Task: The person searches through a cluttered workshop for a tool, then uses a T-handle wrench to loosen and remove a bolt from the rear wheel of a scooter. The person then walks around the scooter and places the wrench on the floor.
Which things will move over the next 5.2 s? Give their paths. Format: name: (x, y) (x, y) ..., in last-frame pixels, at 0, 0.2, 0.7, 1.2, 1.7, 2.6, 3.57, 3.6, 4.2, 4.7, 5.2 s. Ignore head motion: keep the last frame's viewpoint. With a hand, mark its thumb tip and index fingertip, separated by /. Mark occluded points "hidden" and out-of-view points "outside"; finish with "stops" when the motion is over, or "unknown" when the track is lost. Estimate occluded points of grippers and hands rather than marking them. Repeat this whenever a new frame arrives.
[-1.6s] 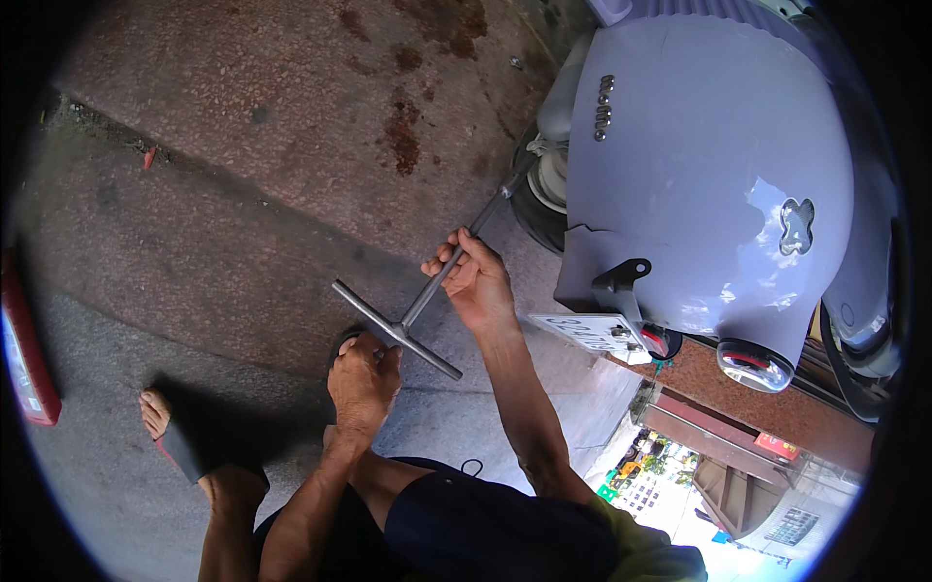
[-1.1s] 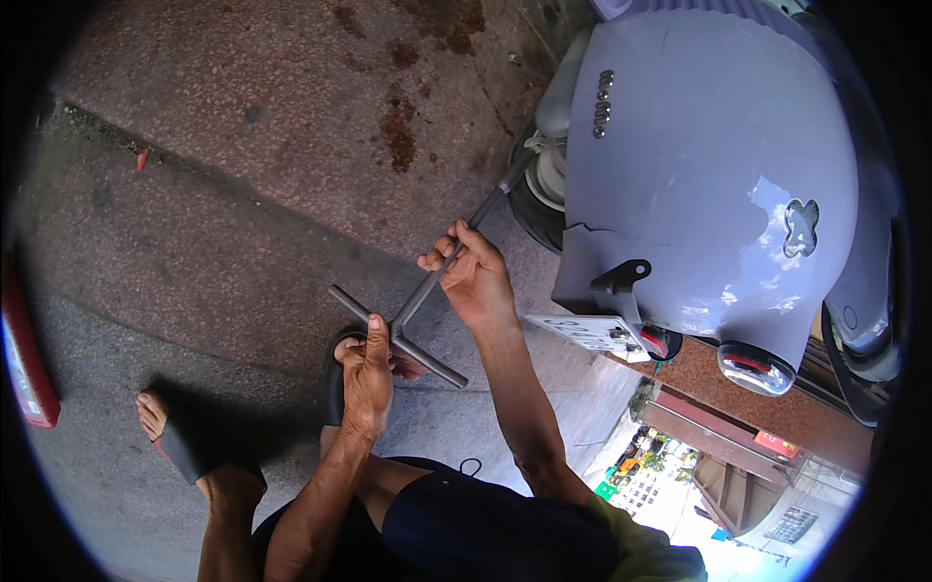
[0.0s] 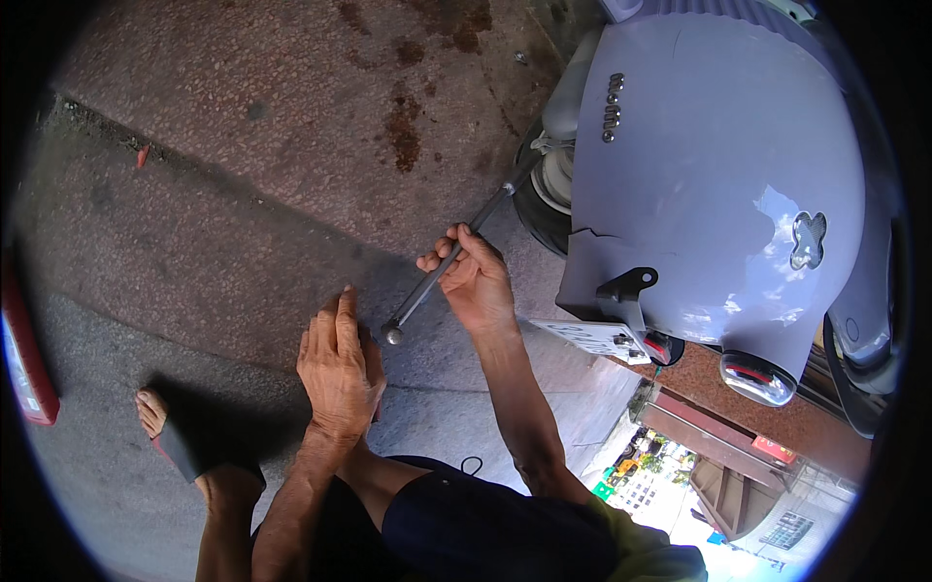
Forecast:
left hand: (365, 331)/(351, 294) (404, 332)/(387, 322) (378, 353)/(370, 315) (374, 340)/(361, 354) (385, 326)/(405, 355) (394, 346)/(398, 360) (395, 348)/(367, 295) (404, 344)/(372, 296) (398, 329)/(403, 348) (393, 363)/(355, 311) (405, 352)/(405, 371)

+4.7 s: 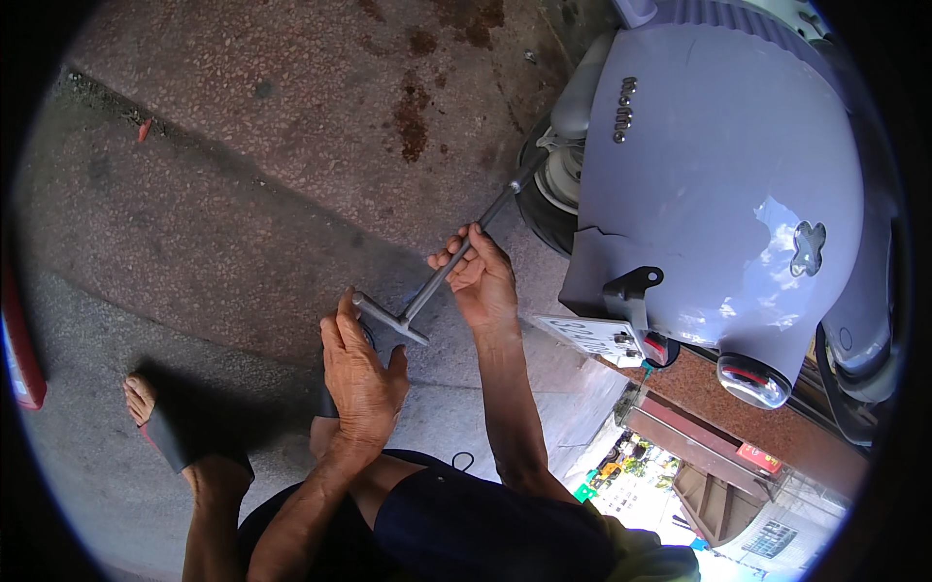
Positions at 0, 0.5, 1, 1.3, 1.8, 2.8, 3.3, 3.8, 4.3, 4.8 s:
left hand: (390, 355)/(354, 300) (403, 344)/(401, 363) (368, 305)/(407, 352) (389, 349)/(387, 331) (387, 321)/(431, 355) (390, 342)/(395, 324) (417, 325)/(414, 314) (410, 361)/(417, 341) (404, 322)/(422, 329) (412, 359)/(420, 342)

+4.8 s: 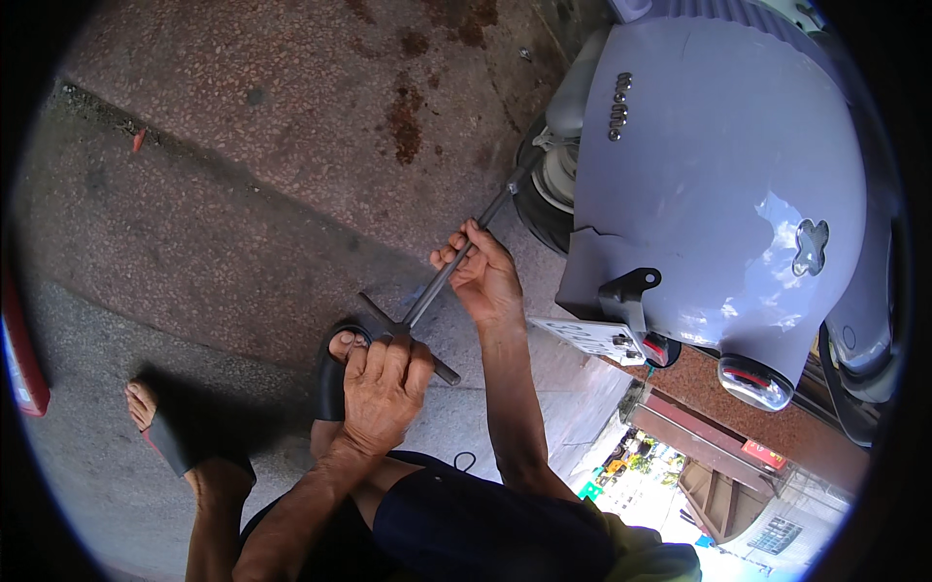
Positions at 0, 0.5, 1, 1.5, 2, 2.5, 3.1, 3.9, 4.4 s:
metal T-handle socket wrench: (467, 247) (460, 251) (464, 246) (462, 249) (458, 245) (441, 272) (488, 137) (484, 115) (475, 114)
left hand: (409, 362)/(416, 345) (421, 377)/(410, 394) (410, 370)/(411, 352) (411, 361)/(422, 379) (411, 370)/(391, 362) (377, 334)/(374, 347) (435, 188)/(427, 202) (331, 235)/(332, 248) (329, 236)/(330, 249)
right hand: (476, 224)/(468, 228) (473, 227)/(463, 237) (477, 224)/(469, 230) (477, 225)/(468, 231) (473, 225)/(461, 230) (451, 247)/(444, 254) (478, 139)/(472, 131) (471, 124)/(466, 122) (459, 126)/(451, 127)

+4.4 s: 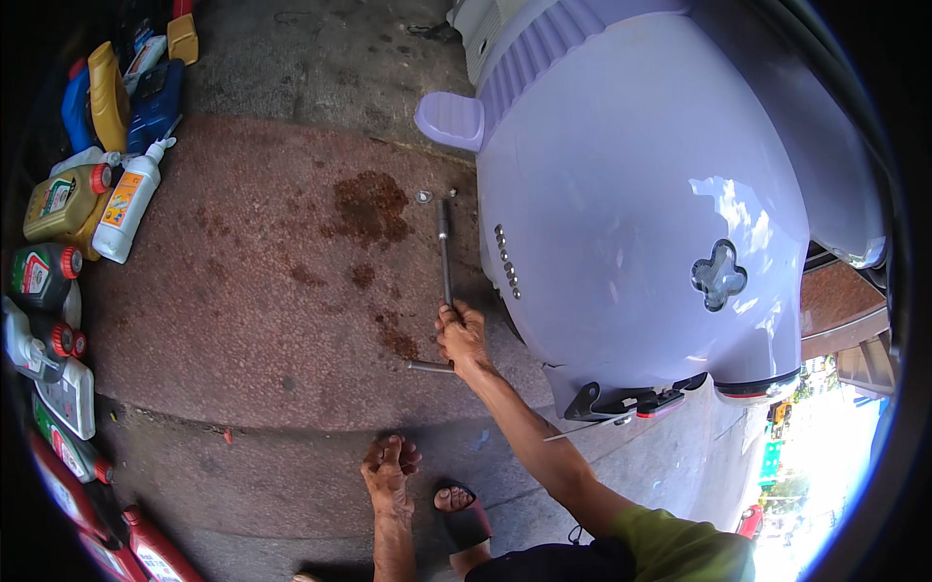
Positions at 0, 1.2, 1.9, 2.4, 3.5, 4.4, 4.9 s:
metal T-handle socket wrench: (446, 284) (444, 375) (540, 372) (529, 407) (578, 454) (556, 430) (551, 430)
left hand: (395, 436)/(401, 442) (373, 455)/(384, 456) (371, 455)/(384, 455) (408, 418)/(420, 424) (521, 296)/(509, 296) (488, 408)/(482, 402) (490, 419)/(485, 411)
right hand: (440, 302)/(435, 305) (457, 409)/(454, 411) (538, 402)/(532, 407) (546, 436)/(540, 443) (585, 467)/(587, 470) (569, 453)/(565, 458) (564, 455)/(560, 458)

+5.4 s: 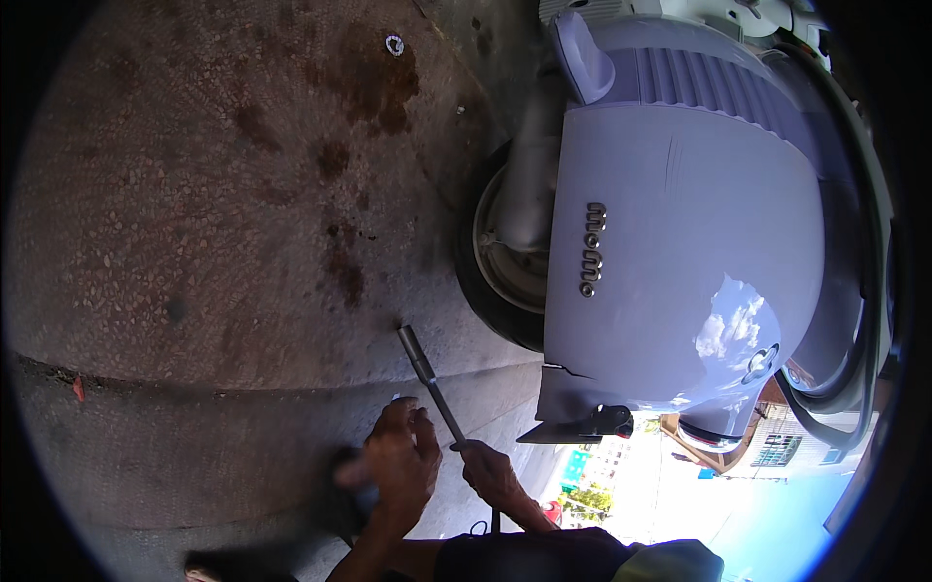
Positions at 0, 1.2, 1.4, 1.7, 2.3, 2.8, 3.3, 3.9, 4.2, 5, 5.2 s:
metal T-handle socket wrench: (449, 419) (415, 417) (435, 428) (468, 494) (525, 456) (524, 457) (518, 449) (499, 457) (491, 460) (514, 451) (513, 452)
left hand: (421, 418)/(416, 410) (412, 399)/(412, 387) (315, 426)/(347, 365) (467, 556)/(757, 306) (707, 457)/(774, 427) (650, 466)/(677, 450) (550, 329)/(532, 302) (571, 264)/(556, 235) (573, 266)/(564, 242) (576, 252)/(570, 253) (566, 240)/(561, 242)
right hand: (465, 451)/(455, 449) (421, 456)/(421, 450) (449, 461)/(448, 450) (478, 515)/(480, 506) (523, 479)/(529, 465) (531, 463)/(527, 461) (525, 460)/(527, 452) (510, 473)/(514, 465) (506, 477)/(509, 470) (522, 464)/(525, 456) (522, 464)/(527, 457)

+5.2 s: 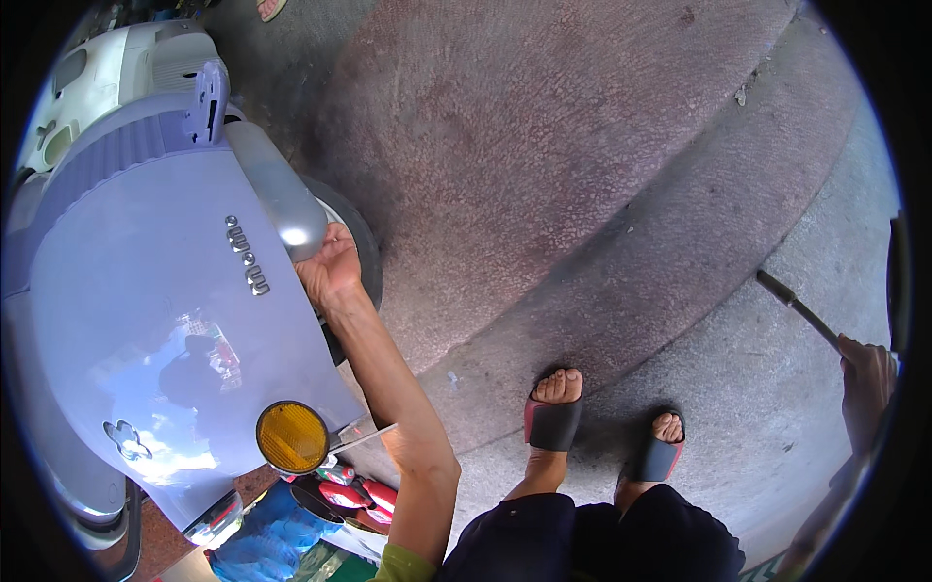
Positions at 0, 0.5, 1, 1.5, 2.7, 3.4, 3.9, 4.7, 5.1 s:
metal T-handle socket wrench: (824, 330) (821, 327) (823, 300) (540, 434) (485, 408) (486, 408) (483, 406) (481, 407) (516, 394)
left hand: (281, 230)/(289, 224) (495, 378)/(475, 354) (478, 493)/(480, 483) (467, 498)/(476, 494) (517, 531)/(525, 526) (511, 523)/(519, 517) (510, 529)/(518, 518) (511, 515)/(514, 512) (512, 504)/(518, 497)
right hand: (847, 359)/(850, 341) (837, 350)/(833, 351) (834, 301)/(829, 300) (566, 471)/(555, 447) (477, 474)/(467, 434) (462, 477)/(462, 432) (454, 482)/(456, 440) (481, 471)/(463, 430) (539, 452)/(518, 415)

